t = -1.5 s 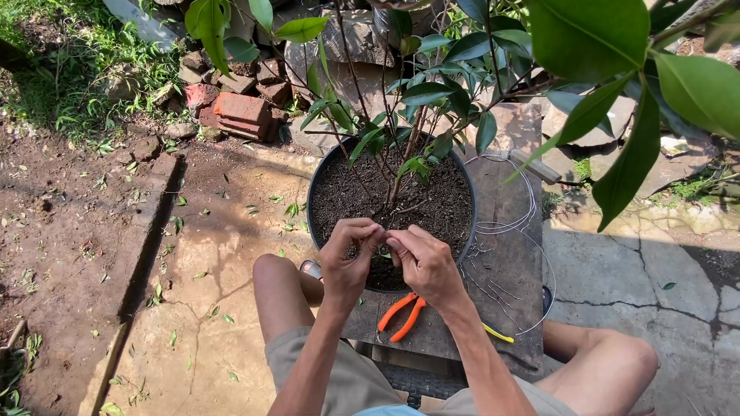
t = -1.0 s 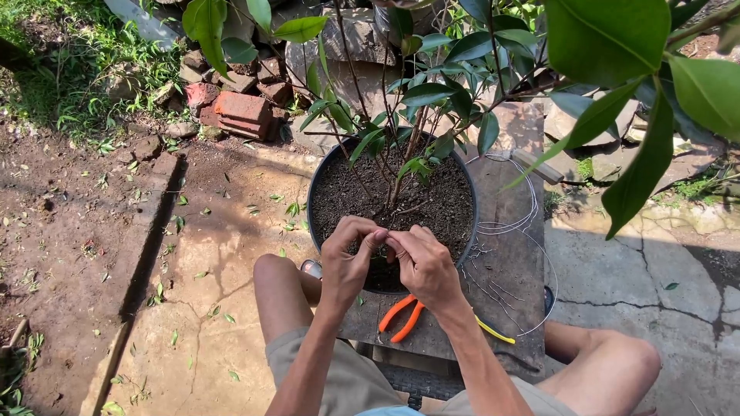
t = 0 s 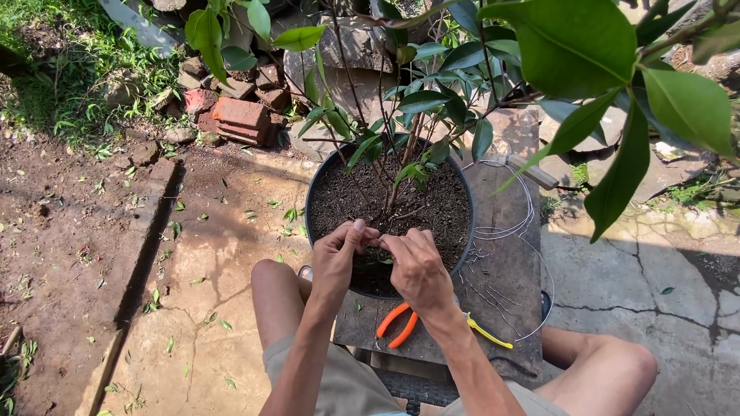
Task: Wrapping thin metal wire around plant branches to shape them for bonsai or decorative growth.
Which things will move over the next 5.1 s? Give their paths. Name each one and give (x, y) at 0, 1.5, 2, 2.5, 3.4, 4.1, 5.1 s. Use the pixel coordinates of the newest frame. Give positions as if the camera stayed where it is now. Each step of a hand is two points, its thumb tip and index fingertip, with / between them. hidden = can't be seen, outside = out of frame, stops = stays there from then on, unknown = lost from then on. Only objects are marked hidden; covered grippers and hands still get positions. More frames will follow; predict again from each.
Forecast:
left hand: (361, 218)/(377, 241) (370, 238)/(365, 238) (365, 233)/(360, 234) (358, 229)/(353, 235) (364, 232)/(363, 236) (368, 231)/(365, 238) (373, 232)/(371, 235)
right hand: (385, 244)/(383, 244) (376, 252)/(375, 272) (388, 236)/(380, 240) (387, 239)/(381, 248) (394, 235)/(382, 235) (394, 243)/(380, 250) (382, 242)/(377, 243)

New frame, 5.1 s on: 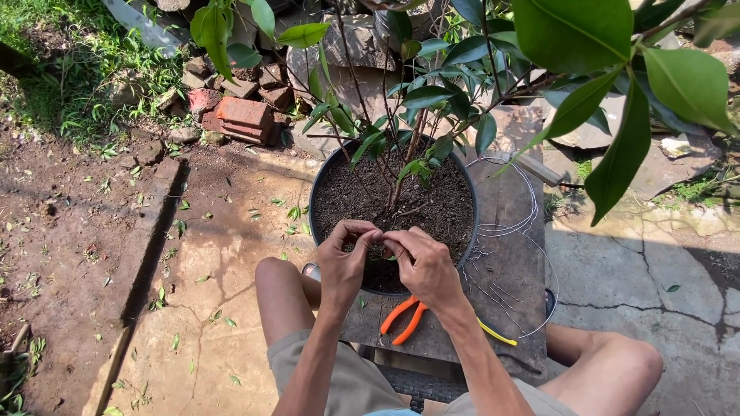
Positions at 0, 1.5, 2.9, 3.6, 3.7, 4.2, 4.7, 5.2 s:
left hand: (377, 229)/(375, 232) (367, 224)/(371, 234) (364, 220)/(368, 234) (359, 222)/(364, 233) (359, 222)/(364, 232) (362, 227)/(366, 236) stops
right hand: (386, 239)/(381, 240) (390, 237)/(384, 230) (386, 236)/(381, 235) (386, 243)/(383, 242) (386, 244)/(383, 243) (391, 236)/(391, 235) (391, 237)/(379, 236) (397, 231)/(391, 228)

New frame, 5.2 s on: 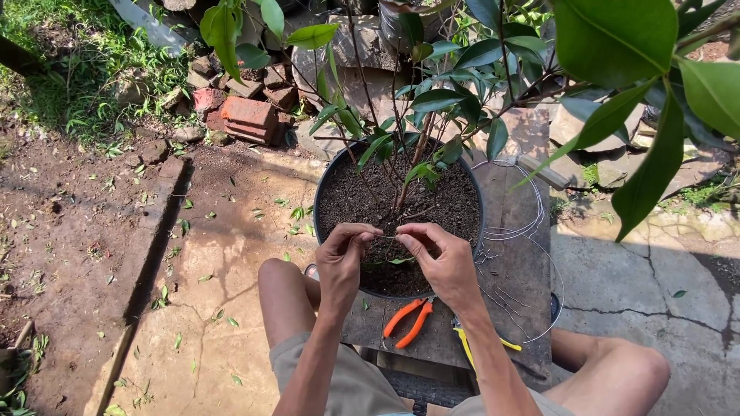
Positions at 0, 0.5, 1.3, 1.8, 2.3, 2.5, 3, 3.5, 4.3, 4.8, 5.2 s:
short straightened wire piece: (388, 237) (389, 237) (389, 237) (389, 239) (387, 234) (388, 234) (389, 238) (386, 244) (500, 292) (517, 282) (517, 282)
left hand: (368, 229)/(373, 234) (374, 230)/(380, 234) (379, 229)/(378, 228) (377, 232)/(377, 237) (375, 229)/(376, 232) (372, 225)/(374, 229) (371, 225)/(375, 232) (368, 227)/(370, 232) (359, 227)/(371, 224) (357, 218)/(378, 229) (353, 219)/(373, 231)
right hand: (402, 234)/(396, 231) (393, 240)/(390, 239) (393, 244)/(388, 242) (395, 243)/(391, 247) (395, 238)/(389, 242) (398, 239)/(392, 241) (397, 239)/(391, 248) (392, 244)/(387, 255) (517, 299)/(515, 293) (468, 285)/(481, 277) (471, 276)/(474, 276)

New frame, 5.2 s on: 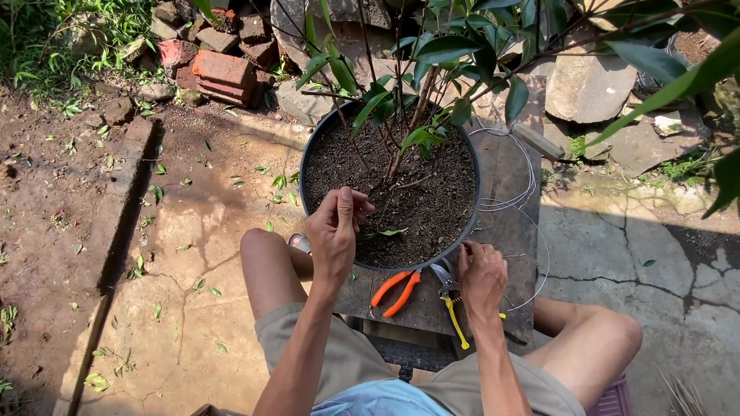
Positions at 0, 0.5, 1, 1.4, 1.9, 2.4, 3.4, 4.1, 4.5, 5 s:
short bent wire piece: (469, 254) (470, 251) (468, 249) (463, 245) (443, 250) (413, 201) (403, 210) (397, 205) (398, 208) (400, 213)
left hand: (346, 189)/(367, 202) (346, 189)/(367, 202) (345, 190)/(366, 203) (346, 190)/(368, 203) (400, 227)/(394, 200) (396, 225)/(393, 216) (396, 213)/(396, 212) (392, 209)/(387, 208) (394, 214)/(394, 206) (394, 216)/(394, 216)
right hand: (462, 249)/(464, 248) (473, 248)/(473, 250) (472, 247)/(473, 256) (473, 244)/(470, 255) (490, 224)/(474, 244) (441, 185)/(429, 202) (403, 201)/(401, 209) (403, 200)/(398, 201) (404, 201)/(398, 215) (404, 205)/(401, 232)

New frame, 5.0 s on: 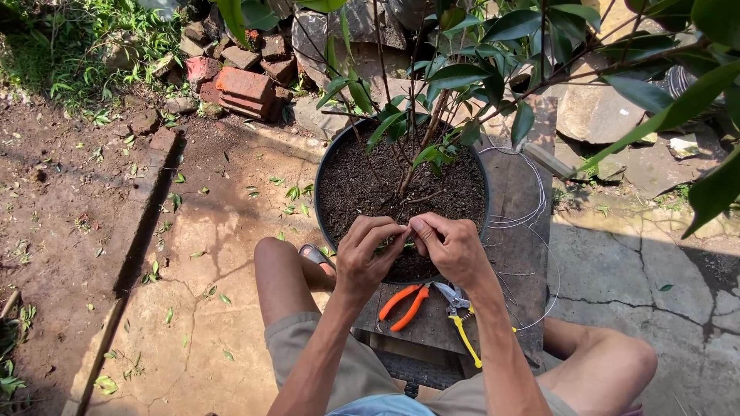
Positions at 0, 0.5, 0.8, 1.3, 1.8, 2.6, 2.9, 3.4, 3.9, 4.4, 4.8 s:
left hand: (404, 230)/(404, 229) (405, 230)/(409, 228) (405, 227)/(408, 229) (408, 236)/(409, 236) (413, 235)/(409, 229) (405, 231)/(405, 232) (396, 225)/(394, 227) (393, 221)/(390, 226) (398, 221)/(395, 226) (394, 229)/(399, 226) (385, 221)/(393, 226)
right hand: (414, 219)/(410, 246) (416, 216)/(410, 240) (416, 213)/(414, 240) (412, 225)/(412, 251) (411, 224)/(416, 251) (412, 227)/(423, 257) (406, 231)/(421, 264) (401, 232)/(395, 227) (409, 228)/(404, 228) (409, 225)/(401, 238) (407, 227)/(396, 234)

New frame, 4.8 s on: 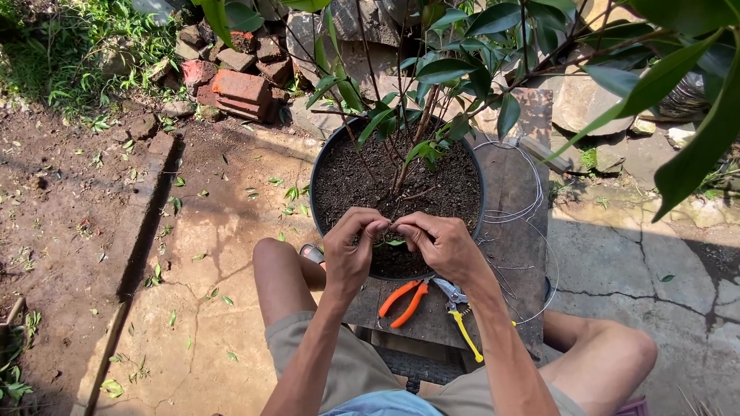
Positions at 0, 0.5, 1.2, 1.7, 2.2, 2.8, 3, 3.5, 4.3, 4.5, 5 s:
left hand: (379, 217)/(387, 223) (391, 223)/(394, 220) (388, 220)/(390, 220) (395, 228)/(393, 226) (391, 226)/(391, 226) (383, 222)/(386, 226) stops
right hand: (401, 223)/(391, 230) (402, 225)/(393, 230) (398, 230)/(396, 244) (400, 231)/(409, 256) (398, 233)/(402, 257) (394, 238)/(406, 258) (397, 236)/(404, 255) (400, 231)/(401, 254) (395, 221)/(391, 222) (390, 228)/(387, 221) (395, 228)/(392, 240)

